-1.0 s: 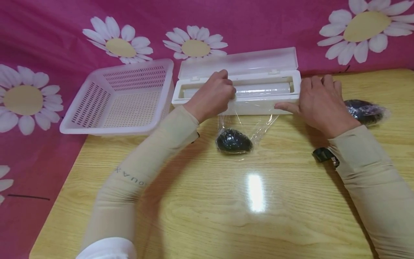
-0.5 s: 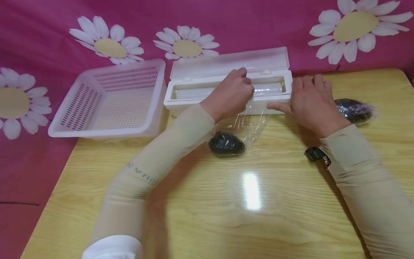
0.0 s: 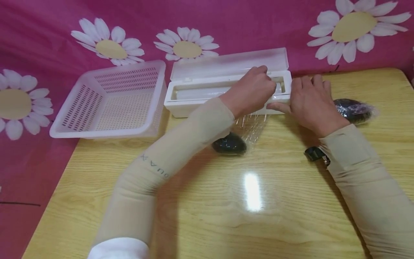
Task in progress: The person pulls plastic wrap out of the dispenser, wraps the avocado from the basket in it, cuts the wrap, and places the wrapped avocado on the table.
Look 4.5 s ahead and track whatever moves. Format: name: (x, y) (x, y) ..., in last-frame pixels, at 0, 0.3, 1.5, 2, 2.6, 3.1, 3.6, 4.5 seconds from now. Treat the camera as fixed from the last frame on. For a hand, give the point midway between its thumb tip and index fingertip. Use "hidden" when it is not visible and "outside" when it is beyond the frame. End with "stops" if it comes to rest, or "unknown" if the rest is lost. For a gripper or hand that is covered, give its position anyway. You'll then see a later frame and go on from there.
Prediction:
dark avocado: (230, 145) (230, 145) (230, 145) (230, 145) (230, 156) (232, 151) (230, 147) (230, 147)
sheet of clear plastic wrap: (248, 129) (248, 129) (248, 129) (248, 129) (248, 129) (241, 133) (238, 130) (238, 133)
left hand: (269, 100) (282, 104) (243, 88) (213, 98) (213, 136) (221, 147) (216, 143) (220, 139)
right hand: (284, 103) (285, 99) (279, 99) (280, 101) (281, 113) (267, 122) (247, 130) (245, 138)

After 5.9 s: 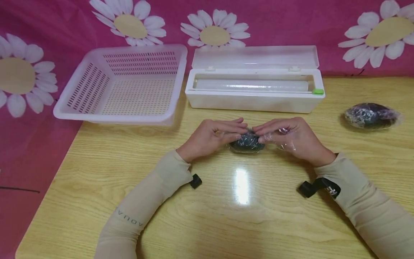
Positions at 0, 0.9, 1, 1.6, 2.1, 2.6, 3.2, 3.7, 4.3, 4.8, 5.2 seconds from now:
sheet of clear plastic wrap: (255, 139) (255, 137) (253, 137) (250, 138) (249, 136) stops
left hand: (245, 134) (242, 133) (242, 133) (242, 136) (241, 137) (244, 140) (242, 135) (238, 137) (232, 141) (232, 142) (243, 135)
right hand: (259, 135) (260, 139) (259, 140) (259, 143) (250, 134) stops

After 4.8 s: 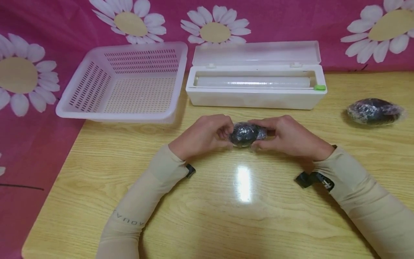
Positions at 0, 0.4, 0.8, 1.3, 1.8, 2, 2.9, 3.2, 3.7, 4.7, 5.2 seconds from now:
left hand: (233, 140) (244, 132) (245, 129) (242, 128) (242, 128) (242, 128) (236, 125) (231, 129) (231, 131) (231, 130) (236, 125)

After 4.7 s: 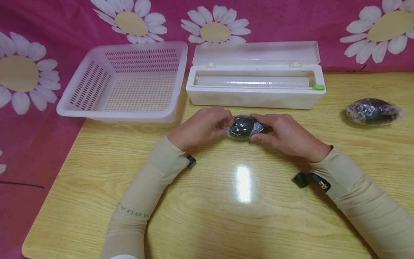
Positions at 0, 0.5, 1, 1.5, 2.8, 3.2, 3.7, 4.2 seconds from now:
dark avocado: (245, 127) (245, 127) (245, 129) (245, 127) (301, 135) (320, 138) (344, 139) hidden
sheet of clear plastic wrap: (245, 127) (245, 127) (245, 129) (245, 127) (302, 135) (322, 138) (346, 139) hidden
left hand: (231, 130) (236, 124) (237, 126) (239, 123) (292, 132) (311, 134) (333, 136) unknown
right hand: (251, 126) (251, 127) (251, 127) (252, 127) (309, 136) (328, 138) (353, 140) unknown

